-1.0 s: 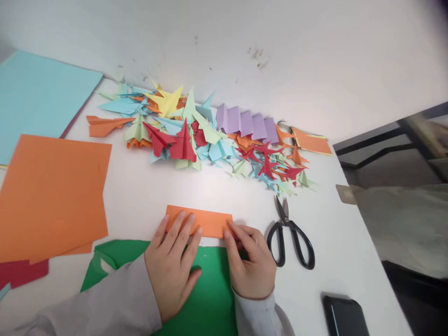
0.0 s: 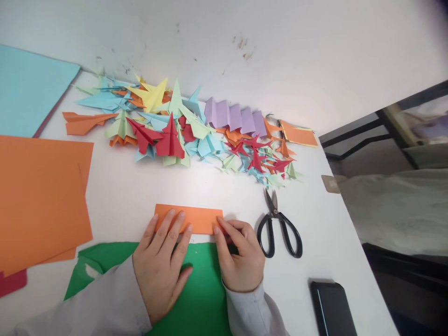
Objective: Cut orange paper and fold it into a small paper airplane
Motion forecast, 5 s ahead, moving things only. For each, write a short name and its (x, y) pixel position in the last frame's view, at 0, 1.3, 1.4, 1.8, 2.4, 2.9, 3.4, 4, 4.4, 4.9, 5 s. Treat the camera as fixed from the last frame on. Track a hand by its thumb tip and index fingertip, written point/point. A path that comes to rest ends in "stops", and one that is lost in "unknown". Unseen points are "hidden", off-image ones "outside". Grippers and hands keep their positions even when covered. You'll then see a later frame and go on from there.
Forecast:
left hand: (195, 266)/(193, 228) (193, 267)/(192, 228) (193, 267)/(192, 228) (192, 266)/(193, 228) (194, 268)/(192, 226) (193, 267)/(192, 225) (195, 266)/(192, 226) (186, 261)/(192, 226) (191, 263)/(192, 227) (193, 268)/(194, 230) (193, 270)/(196, 231)
right hand: (219, 229)/(218, 217) (212, 230)/(212, 215) (212, 229)/(212, 216) (212, 228)/(214, 216) (212, 229)/(215, 216) (212, 229)/(214, 215) (213, 229)/(215, 215) (214, 228)/(216, 214) (214, 228)/(215, 213) (210, 228)/(214, 214) (210, 228)/(214, 214)

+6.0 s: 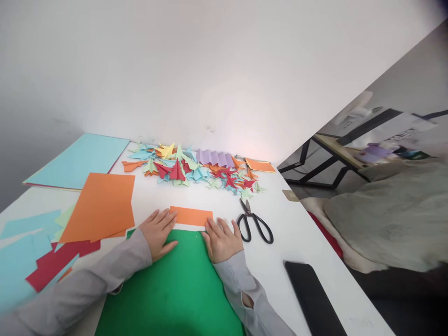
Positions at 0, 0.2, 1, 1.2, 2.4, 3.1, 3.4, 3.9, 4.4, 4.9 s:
small creased orange paper: (191, 217) (191, 216) (188, 209) (187, 209) (187, 211) (207, 201) (196, 201) (175, 202) (184, 208) (189, 204)
left hand: (176, 241)/(177, 220) (169, 236)/(172, 220) (181, 214)/(182, 215) (182, 214)/(184, 216) (185, 214)/(186, 216) (167, 204)/(172, 204) (183, 214)/(189, 212) (170, 205)/(177, 205) (178, 215)/(185, 212) (160, 197)/(168, 195)
right hand: (203, 230)/(203, 224) (209, 229)/(206, 225) (187, 215)/(184, 218) (188, 216)/(185, 218) (193, 215)/(187, 215) (216, 207)/(209, 202) (194, 215)/(187, 213) (209, 212)/(203, 209) (196, 210)/(203, 203) (205, 209)/(210, 200)

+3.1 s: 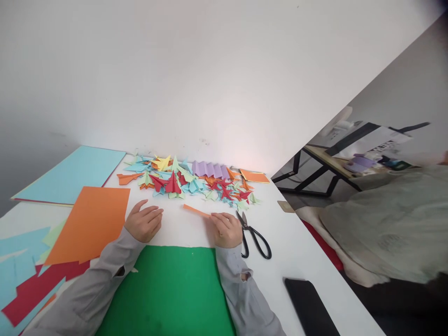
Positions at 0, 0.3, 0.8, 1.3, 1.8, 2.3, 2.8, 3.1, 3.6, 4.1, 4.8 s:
small creased orange paper: (203, 215) (192, 215) (171, 217) (180, 223) (185, 219) (182, 218) (181, 230) (175, 241) (180, 241) (183, 238) (180, 257)
left hand: (162, 219)/(167, 219) (179, 229)/(185, 227) (166, 220)/(173, 220) (173, 231)/(181, 227) (155, 211)/(163, 210) (170, 213)/(169, 206) (178, 222)/(180, 216) (179, 233)/(184, 229) (183, 237)/(184, 226) (180, 234)/(183, 227) (179, 225)/(181, 229)
right hand: (212, 221)/(205, 216) (190, 230)/(183, 228) (205, 227)/(199, 223) (192, 225)/(199, 217) (201, 224)/(206, 214) (192, 232)/(194, 230) (186, 242)/(186, 233) (192, 231)/(192, 229) (192, 234)/(194, 229) (198, 228)/(200, 222) (190, 234)/(187, 234)

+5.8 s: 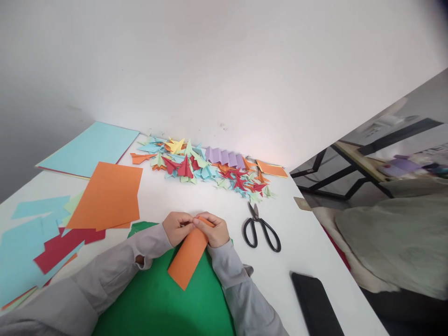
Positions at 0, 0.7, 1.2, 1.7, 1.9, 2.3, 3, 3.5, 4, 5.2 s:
small creased orange paper: (191, 251) (190, 253) (192, 248) (213, 228) (214, 229) (209, 230) (200, 231) (198, 237) (197, 236) (189, 234)
left hand: (197, 223)/(195, 231) (198, 228)/(195, 235) (199, 230)/(196, 236) (194, 232)/(192, 238) (194, 232)/(192, 237) (193, 221)/(190, 225) (199, 222)/(196, 230) (199, 227)/(193, 235) (199, 228)/(193, 236) (187, 205)/(189, 207)
right hand: (195, 219)/(197, 219) (198, 217)/(201, 225) (205, 211)/(204, 218) (227, 204)/(226, 208) (232, 203)/(231, 207) unknown

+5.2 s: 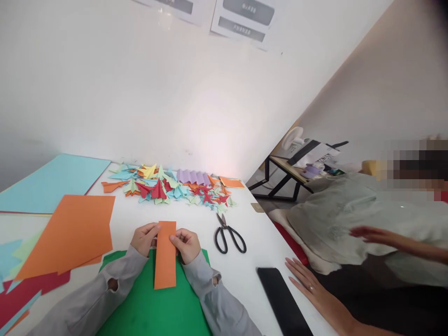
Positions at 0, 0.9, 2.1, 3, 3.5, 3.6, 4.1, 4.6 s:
small creased orange paper: (166, 254) (169, 250) (172, 245) (171, 246) (172, 245) (174, 245) (171, 247) (176, 241)
left hand: (162, 225)/(165, 228) (170, 232)/(168, 240) (178, 247)/(171, 241) (177, 247)/(171, 235) (174, 241)/(170, 232) (170, 240)/(169, 229) (158, 239)/(168, 221) (165, 236)/(172, 233)
right hand: (169, 236)/(171, 240) (174, 231)/(177, 238) (177, 232)/(179, 237) (180, 229)/(178, 238) (183, 226)/(179, 235) (183, 226)/(181, 230) (182, 228)/(181, 225) (179, 220)/(182, 218)

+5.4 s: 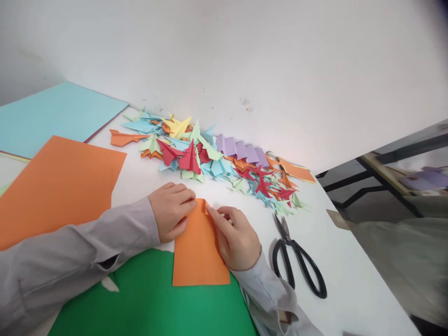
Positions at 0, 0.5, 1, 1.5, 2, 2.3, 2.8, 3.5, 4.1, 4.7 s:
left hand: (186, 218)/(198, 209) (185, 203)/(197, 200) (186, 199)/(197, 199) (185, 197)/(197, 198) (185, 197)/(197, 198) (185, 198)/(197, 198) (185, 197)/(198, 199) (186, 198)/(197, 199) (183, 197)/(199, 198) (184, 197)/(202, 199)
right hand: (221, 221)/(206, 205) (221, 220)/(208, 203) (223, 221)/(206, 208) (219, 222)/(201, 210) (216, 224)/(199, 213) stops

